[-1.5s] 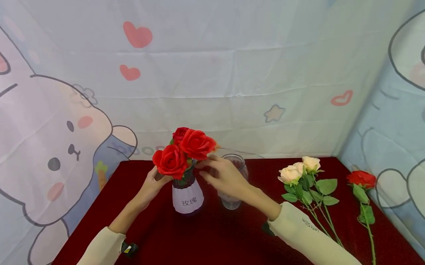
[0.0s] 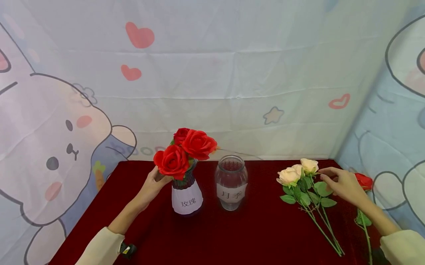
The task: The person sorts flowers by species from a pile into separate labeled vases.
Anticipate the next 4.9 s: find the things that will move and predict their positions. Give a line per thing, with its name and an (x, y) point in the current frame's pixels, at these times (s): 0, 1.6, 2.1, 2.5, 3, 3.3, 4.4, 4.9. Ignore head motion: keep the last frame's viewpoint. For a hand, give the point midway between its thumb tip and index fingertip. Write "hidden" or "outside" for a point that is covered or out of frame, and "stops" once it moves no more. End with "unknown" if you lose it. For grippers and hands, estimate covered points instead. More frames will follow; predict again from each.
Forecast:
long-stemmed red rose: (362, 193) hidden (347, 185) (333, 172) (325, 162) (323, 156) (291, 139) (266, 134)

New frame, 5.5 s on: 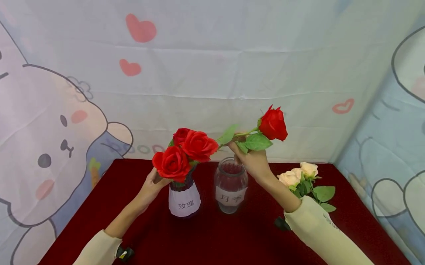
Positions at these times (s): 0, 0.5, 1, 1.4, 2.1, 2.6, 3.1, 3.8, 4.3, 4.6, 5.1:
long-stemmed red rose: (248, 135) (234, 138) (222, 139) (212, 151) (208, 154) (210, 155) (201, 156) stops
left hand: (172, 164) (172, 164) (172, 164) (173, 165) (171, 164) (172, 164) (171, 164) (171, 163) (171, 163) (170, 164) (164, 171)
right hand: (226, 140) (212, 147) (208, 155) (196, 163) (188, 159) (197, 158) (188, 161) (190, 161) (200, 167) (213, 166) (244, 163)

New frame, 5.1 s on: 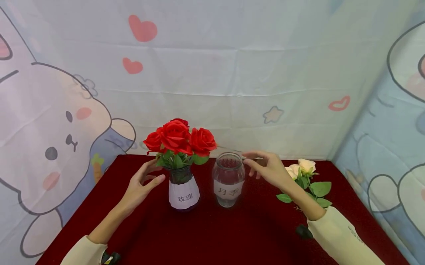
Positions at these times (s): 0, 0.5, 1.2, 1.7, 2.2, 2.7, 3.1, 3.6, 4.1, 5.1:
left hand: (164, 165) (170, 177) (205, 181) (215, 166) (223, 161) (226, 160) (229, 160) (234, 162) stops
right hand: (241, 157) (264, 163) (278, 169) (281, 171) (285, 175) (288, 178) (288, 178) (297, 181) (310, 179) (313, 181)

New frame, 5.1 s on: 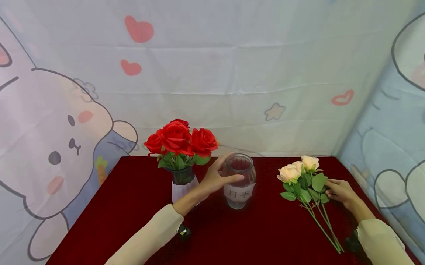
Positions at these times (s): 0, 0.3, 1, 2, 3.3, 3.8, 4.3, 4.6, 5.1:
large peach rose: (313, 180) (313, 180) (313, 179) (342, 160) (337, 141) (325, 139) (310, 131) (292, 136) (264, 143)
right hand: (318, 178) (315, 180) (312, 186) (337, 165) (323, 142) (312, 140) (298, 133) (281, 139) (256, 151)

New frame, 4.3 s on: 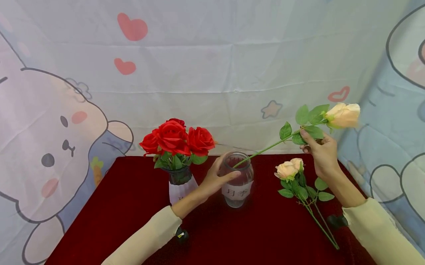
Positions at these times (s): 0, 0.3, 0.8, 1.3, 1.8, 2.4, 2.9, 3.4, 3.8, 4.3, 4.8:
large peach rose: (307, 129) (290, 134) (261, 142) (248, 156) (247, 158) (252, 158) stops
small peach rose: (301, 180) (301, 180) (301, 180) (301, 180) (301, 180) (301, 180) (301, 180) (302, 177) (305, 179) (320, 167) (322, 157)
right hand: (295, 131) (278, 137) (253, 150) (240, 156) (243, 165) (282, 164) (300, 175) (300, 179) (299, 182) (314, 169) (315, 160)

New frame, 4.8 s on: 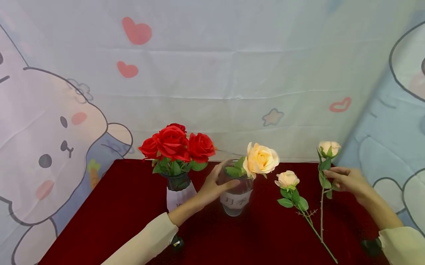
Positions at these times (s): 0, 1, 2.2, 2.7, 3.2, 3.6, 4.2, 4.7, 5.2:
small peach rose: (325, 169) (333, 146) (334, 133) (316, 140) (289, 145) (278, 149) (263, 145) (249, 147) (250, 142)
right hand: (316, 169) (322, 149) (318, 139) (300, 144) (272, 152) (262, 163) (252, 166) (246, 169) (254, 165)

